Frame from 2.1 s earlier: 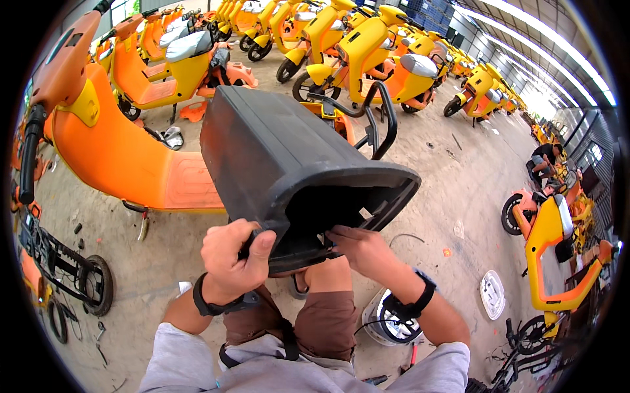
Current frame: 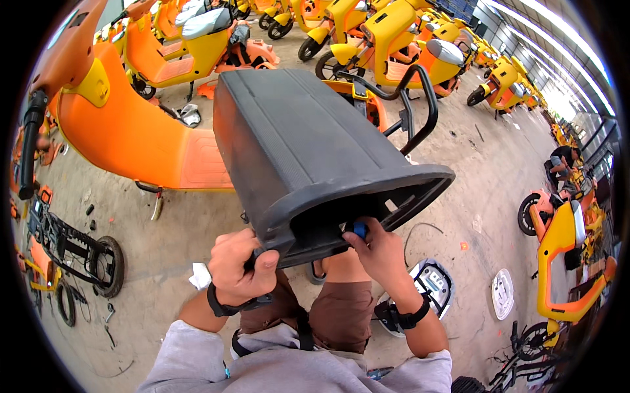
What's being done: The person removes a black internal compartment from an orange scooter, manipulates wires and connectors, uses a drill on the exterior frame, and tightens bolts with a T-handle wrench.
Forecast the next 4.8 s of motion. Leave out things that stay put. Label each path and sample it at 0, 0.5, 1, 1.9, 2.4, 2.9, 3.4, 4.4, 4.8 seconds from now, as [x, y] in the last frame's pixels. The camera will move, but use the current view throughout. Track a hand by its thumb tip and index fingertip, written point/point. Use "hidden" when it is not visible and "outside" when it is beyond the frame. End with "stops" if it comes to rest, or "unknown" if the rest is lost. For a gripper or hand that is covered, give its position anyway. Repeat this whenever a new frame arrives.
black plastic storage compartment: [310, 162] [324, 171] [327, 173] [319, 171] [309, 160] [316, 133] [317, 128] [312, 153] [312, 154]
black cable with blue connector: [357, 230] [367, 234] [359, 240] [354, 242] hidden hidden hidden [324, 228] [324, 228]
left hand: [284, 255]/[266, 242] [245, 252]/[237, 236] [258, 257]/[247, 239] [260, 265]/[247, 250] [260, 278]/[247, 261] [288, 289]/[264, 270] [296, 258]/[268, 249] [222, 208]/[213, 198] [246, 186]/[230, 173]
right hand: [349, 236]/[362, 221] [356, 243]/[365, 232] [358, 247]/[367, 227] [352, 253]/[356, 229] [352, 245]/[345, 227] [357, 238]/[359, 233] [346, 238]/[348, 223] [370, 237]/[385, 214] [381, 211]/[386, 202]

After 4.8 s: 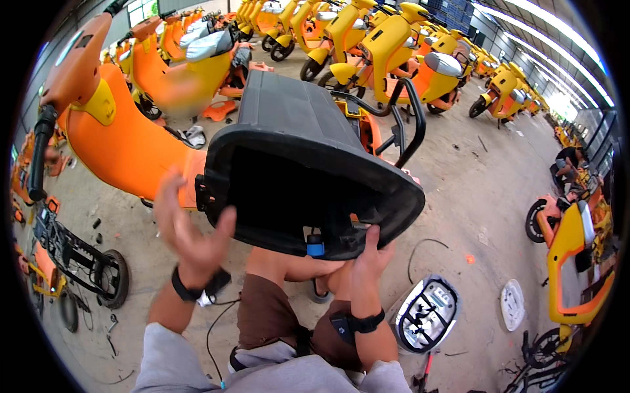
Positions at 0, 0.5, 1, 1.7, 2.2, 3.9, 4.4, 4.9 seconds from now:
black plastic storage compartment: [300, 172] [246, 163] [241, 162] [238, 163] [238, 164] [161, 294] [151, 316] [147, 314]
black cable with blue connector: [315, 245] [290, 250] [287, 250] [285, 245] [288, 248] [308, 239] stops
left hand: [230, 204]/[214, 191] [298, 259]/[305, 238] [289, 261]/[294, 237] [295, 250]/[294, 233] [291, 255]/[291, 238] [154, 334]/[154, 332] [145, 339]/[157, 343] [146, 335]/[167, 347]
right hand: [371, 225]/[377, 216] [344, 236]/[355, 232] [335, 243]/[348, 240] [332, 245]/[346, 241] [336, 245]/[349, 241] [181, 275]/[184, 276] [234, 231]/[230, 235] [248, 219]/[242, 221]

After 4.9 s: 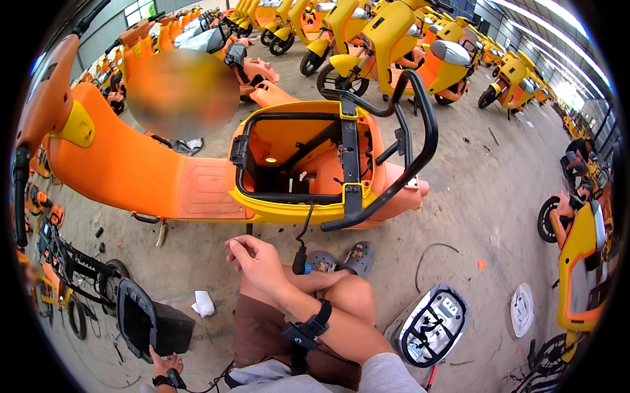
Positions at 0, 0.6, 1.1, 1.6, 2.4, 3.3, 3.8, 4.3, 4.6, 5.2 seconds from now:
black cable with blue connector: [300, 262] [300, 262] [288, 274] [286, 268] [284, 258] [290, 272] [288, 256] stops
small silver wrench: hidden hidden hidden [374, 382] [374, 382] [380, 378] [408, 342] [378, 225] [379, 203] [371, 186]
left hand: [147, 345]/[168, 357] [266, 239]/[266, 237] [286, 241]/[291, 253] [286, 231]/[286, 245] [276, 223]/[275, 235] [290, 241]/[292, 249] [268, 239]/[265, 228] [294, 183]/[282, 188] [297, 186]/[284, 191] [298, 187]/[284, 193]
right hand: [233, 244]/[227, 245] [256, 251]/[254, 253] [234, 254]/[245, 263] [354, 222]/[334, 257] outside [372, 381]/[378, 382] [402, 339]/[405, 336] [387, 239]/[384, 222] [382, 201]/[378, 190] [380, 187]/[378, 184]

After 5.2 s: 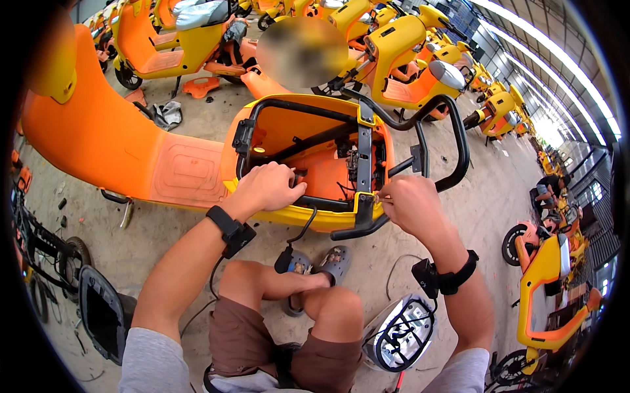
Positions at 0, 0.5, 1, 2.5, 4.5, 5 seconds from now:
small silver wrench: [382, 197] [391, 206] [378, 202] [342, 386] stops
left hand: [303, 187]/[284, 191] [303, 185]/[285, 190] [301, 186]/[284, 190] [258, 138]/[238, 142] [292, 171]/[269, 172] [293, 169]/[270, 173]
right hand: [391, 201]/[388, 196] [393, 210]/[393, 203] [385, 211]/[383, 203] [333, 387]/[335, 384] unknown

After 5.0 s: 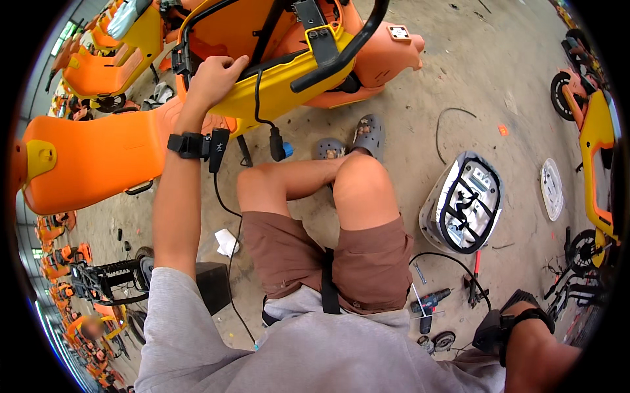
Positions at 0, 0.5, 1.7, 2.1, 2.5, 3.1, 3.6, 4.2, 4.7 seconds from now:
blue and black cordless drill: [428, 306] [428, 306] [424, 302] [440, 304] [483, 306] [454, 291] hidden hidden [410, 233]
left hand: [246, 56]/[234, 73] [231, 53]/[228, 58] [236, 54]/[231, 59] [247, 58]/[237, 70] [251, 58]/[245, 72] [249, 60]/[242, 76] [243, 60]/[238, 72] [217, 13]/[215, 18] outside/[219, 1]

